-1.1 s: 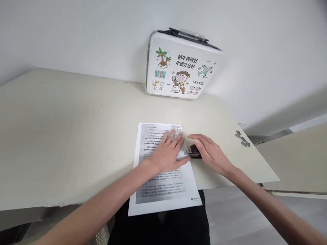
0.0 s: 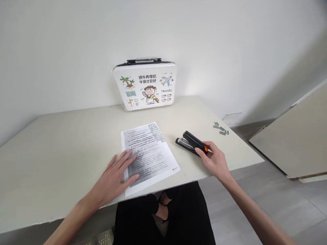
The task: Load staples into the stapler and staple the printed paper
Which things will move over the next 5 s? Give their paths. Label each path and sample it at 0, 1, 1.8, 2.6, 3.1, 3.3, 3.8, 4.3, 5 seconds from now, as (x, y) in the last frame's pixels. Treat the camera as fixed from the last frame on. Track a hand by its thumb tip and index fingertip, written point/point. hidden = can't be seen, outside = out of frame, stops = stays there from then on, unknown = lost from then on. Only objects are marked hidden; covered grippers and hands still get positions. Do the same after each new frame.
printed paper: (147, 156) (190, 135) stops
black and orange stapler: (193, 144) (193, 142) (139, 143) (139, 143) (126, 149) (126, 147) (132, 140) (122, 126) (121, 122)
short staple piece: hidden hidden hidden hidden (120, 148) (117, 147) (113, 147) (109, 146) (137, 145)
left hand: (138, 176)/(138, 156) (147, 147)/(148, 138) (116, 143)/(120, 143) (113, 137)/(117, 139) (114, 141)/(122, 139) (112, 141)/(118, 140) (110, 140)/(124, 138) (103, 139)/(113, 139) (113, 139)/(123, 137)
right hand: (197, 148)/(200, 147) (196, 146)/(200, 144) (143, 144)/(147, 140) (142, 146)/(145, 141) (138, 150)/(128, 154) (141, 148)/(129, 152) (138, 143)/(139, 138) (123, 129)/(128, 125) (117, 149)/(119, 146)

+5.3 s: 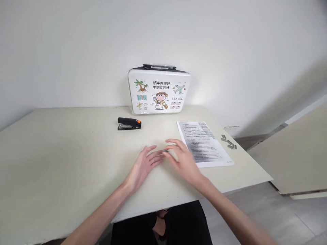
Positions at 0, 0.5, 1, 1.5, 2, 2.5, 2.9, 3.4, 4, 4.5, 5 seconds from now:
printed paper: (201, 142) (205, 141) (202, 144) (170, 164) (153, 170) (108, 169) stops
bunch of loose staple pieces: (228, 142) (228, 142) (232, 140) (225, 137) (225, 142) (192, 156) (183, 167) (179, 181) (183, 192) (183, 214) (181, 219)
left hand: (149, 147)/(158, 147) (205, 171)/(204, 156) (198, 175)/(199, 162) (145, 212)/(154, 188) (144, 189)/(147, 168) (98, 190)/(103, 170) outside (172, 200)/(176, 189) (176, 196)/(180, 183) (174, 199)/(176, 187) (176, 200)/(176, 196)
right hand: (167, 152)/(165, 152) (226, 141)/(226, 141) (230, 149)/(237, 142) (218, 137)/(222, 132) (218, 142)/(218, 139) (188, 155)/(187, 155) (184, 158)/(177, 158) (179, 175)/(171, 175) (177, 178)/(173, 189) (176, 194)/(173, 210) (177, 197)/(173, 213)

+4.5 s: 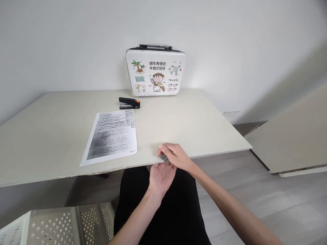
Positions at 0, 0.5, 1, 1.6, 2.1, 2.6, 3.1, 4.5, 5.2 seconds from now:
bunch of loose staple pieces: (164, 158) (163, 160) (164, 163) (166, 165) (166, 169) (157, 183) outside outside hidden
left hand: (163, 158)/(164, 149) (164, 158)/(163, 153) (166, 161)/(164, 157) (167, 161)/(166, 159) (166, 162)/(164, 161) (159, 171)/(160, 173) (64, 232)/outside outside (83, 204)/(80, 184)
right hand: (160, 146)/(159, 159) (160, 148)/(158, 161) (162, 150)/(157, 164) (168, 147)/(160, 162) (178, 146)/(170, 160) (181, 137)/(175, 149) (130, 154)/(132, 165) outside (118, 190)/(113, 194)

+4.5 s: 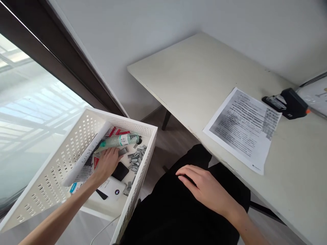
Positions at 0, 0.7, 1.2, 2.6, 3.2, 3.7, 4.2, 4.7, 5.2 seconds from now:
small box of staples: hidden (261, 169) outside outside outside outside stops
left hand: (124, 155)/(121, 154) (247, 174)/(262, 156) outside (321, 196)/outside (319, 195)/outside (324, 199)/(326, 190) (322, 198)/(326, 190) (326, 202)/outside (323, 200)/outside
right hand: (180, 178)/(175, 179) (294, 205)/(275, 198) outside outside outside outside outside outside outside

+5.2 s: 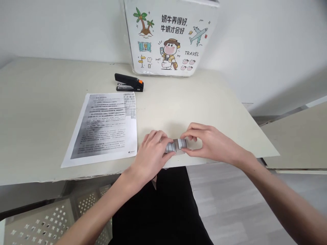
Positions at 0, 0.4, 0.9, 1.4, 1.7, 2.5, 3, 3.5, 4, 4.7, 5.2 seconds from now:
small box of staples: (174, 146) (173, 148) (171, 149) (169, 150) (171, 153) (171, 161) (167, 158) (163, 154) (159, 156) stops
silver staple strip: (181, 143) (177, 130) (150, 105) (140, 99) (142, 99) stops
left hand: (174, 153)/(173, 144) (172, 153)/(173, 145) (169, 156)/(169, 147) (172, 161)/(169, 142) (172, 165)/(171, 145) (173, 169)/(173, 158) (169, 165)/(169, 153) (164, 160)/(164, 146) (165, 161)/(161, 142) stops
right hand: (183, 149)/(182, 143) (178, 135)/(178, 130) (150, 109)/(151, 106) (139, 103)/(141, 100) (151, 107)/(151, 104) (186, 125)/(183, 124) (187, 126)/(184, 125) (185, 131)/(182, 131) (167, 158)/(163, 152) (164, 155)/(160, 153) (166, 158)/(162, 152)

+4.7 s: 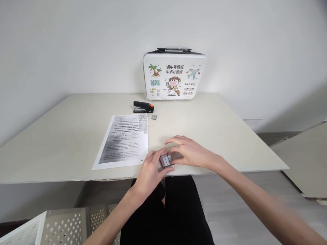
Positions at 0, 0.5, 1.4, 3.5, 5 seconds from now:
left hand: (173, 168)/(169, 149) (172, 169)/(168, 150) (172, 169)/(169, 150) outside outside
right hand: (171, 161)/(168, 160) (173, 163)/(169, 159) (173, 165)/(171, 162) (173, 132)/(173, 130) (170, 131)/(168, 131)

